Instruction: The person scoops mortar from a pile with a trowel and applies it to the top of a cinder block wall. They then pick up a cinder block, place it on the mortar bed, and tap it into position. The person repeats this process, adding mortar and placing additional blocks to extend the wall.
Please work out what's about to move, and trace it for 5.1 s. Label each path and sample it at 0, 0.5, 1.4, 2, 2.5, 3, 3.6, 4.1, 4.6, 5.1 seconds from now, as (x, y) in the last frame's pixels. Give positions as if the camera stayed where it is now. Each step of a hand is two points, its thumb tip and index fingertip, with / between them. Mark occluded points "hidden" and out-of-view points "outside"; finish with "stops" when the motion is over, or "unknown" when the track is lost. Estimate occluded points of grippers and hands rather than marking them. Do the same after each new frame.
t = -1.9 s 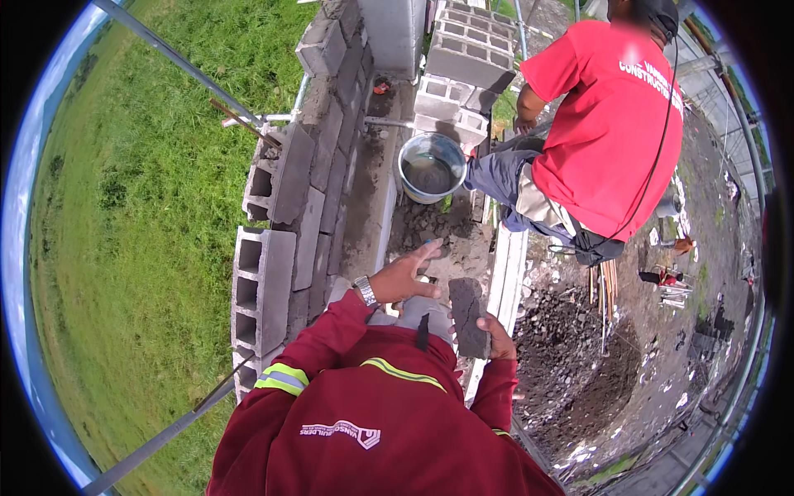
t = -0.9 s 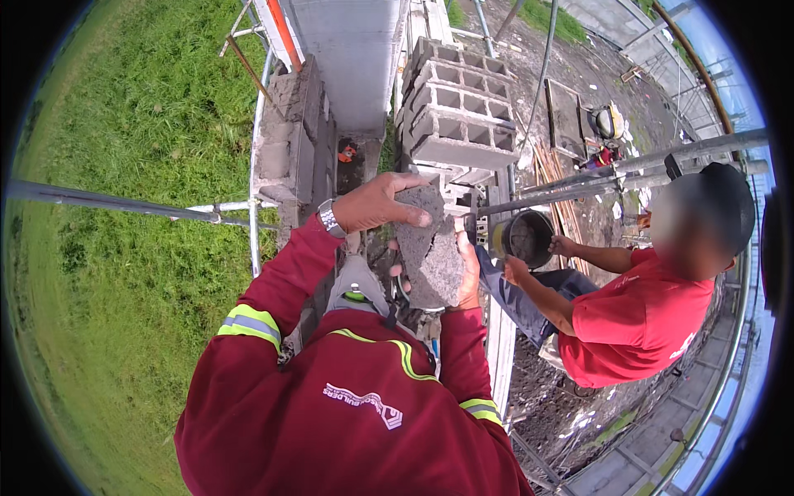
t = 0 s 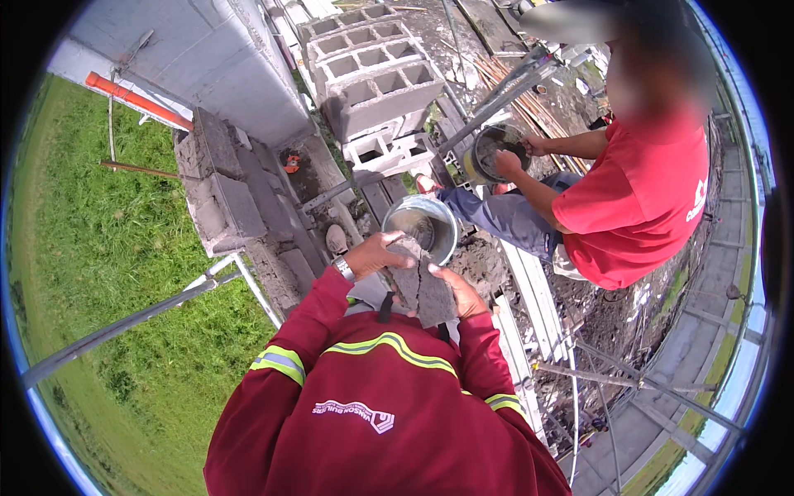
cracked gray concrete block fragment: (419, 283) (481, 346) (464, 455) (501, 477) (474, 466) (491, 493) outside outside outside (552, 493)
left hand: (410, 261)/(407, 236) (496, 333)/(497, 321) (537, 307)/(531, 296) (561, 325)/(555, 323) (567, 368)/(565, 366) (568, 426)/(565, 423) (553, 428)/(552, 424) (576, 473)/(575, 469) (568, 438)/(564, 436) (550, 486)/(548, 481)
right hand: (435, 265)/(404, 268) (499, 341)/(480, 322) (475, 460)/(467, 446) (502, 487)/(504, 472) (471, 478)/(471, 465) outside/(489, 493) outside outside outside (557, 491)/(553, 488)

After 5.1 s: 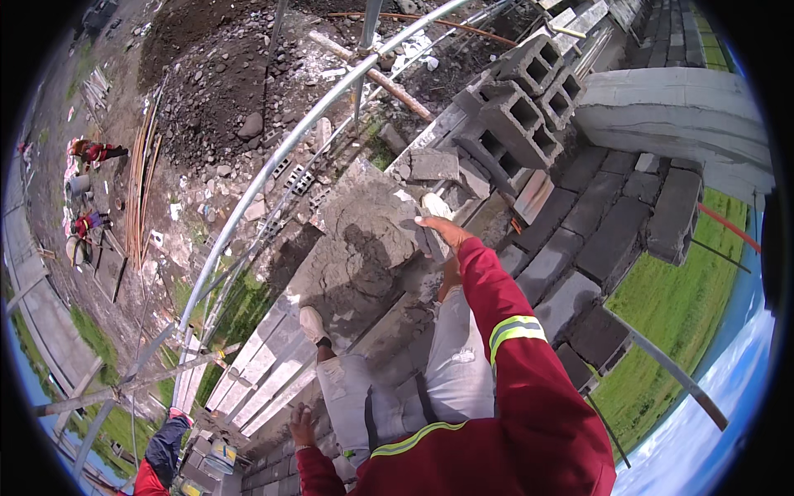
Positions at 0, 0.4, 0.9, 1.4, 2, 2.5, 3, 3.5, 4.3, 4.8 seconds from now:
flat rectangular concrete block piece: (433, 165) (433, 165) (431, 168) (397, 220) (366, 341) (397, 332) (385, 323) (374, 302) (371, 299) (340, 377)
wooden-handled claw hammer: (431, 233) (431, 233) (431, 233) (431, 233) (421, 226) (427, 227) (426, 226) (434, 171) (409, 212) hidden
left hand: (305, 410)/(302, 402) (354, 334)/(352, 328) (394, 318)/(391, 316) (374, 229)/(392, 231) (353, 340)/(357, 340) (381, 330)/(390, 332) (371, 324)/(389, 323) (368, 300)/(387, 294) (361, 307)/(351, 313) (305, 404)/(297, 378)
right hand: (420, 221)/(414, 229) (372, 171)/(366, 180) (443, 168)/(458, 167) (401, 234)/(415, 227) (428, 239)/(432, 229) (433, 240)/(435, 229) (428, 240)/(435, 234) (442, 185)/(447, 176) (379, 272)/(380, 258) (307, 367)/(318, 366)

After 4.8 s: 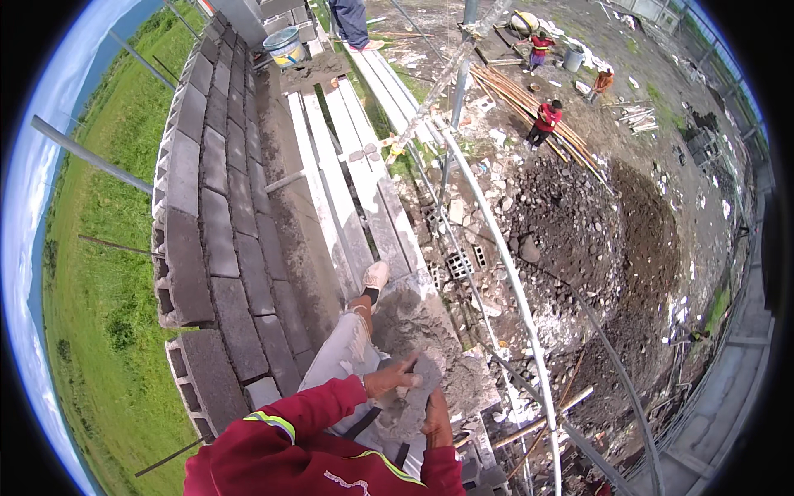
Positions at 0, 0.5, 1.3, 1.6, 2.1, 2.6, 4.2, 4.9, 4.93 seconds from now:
flat rectangular concrete block piece: (411, 397) (295, 190) (233, 109) (219, 94) (221, 92) (202, 73) (231, 43) (223, 15) (223, 15)
blue-handled masonry trowel: hidden hidden (282, 50) (282, 50) (282, 50) (282, 50) (243, 0) outside outside
left hand: (419, 375)/(425, 353) (274, 171)/(308, 170) (211, 100)/(237, 93) (202, 91)/(225, 78) (201, 99)/(216, 89) (186, 80)/(200, 70) (224, 41)/(233, 44) (220, 11)/(219, 16) (220, 11)/(219, 16)
right hand: (436, 376)/(419, 369) (396, 212)/(407, 218) (431, 230)/(430, 237) (437, 156)/(437, 165) (380, 86)/(382, 94) (348, 62)/(353, 68) (256, 16)/(259, 18) (228, 5)/(234, 2) (228, 7)/(234, 4)

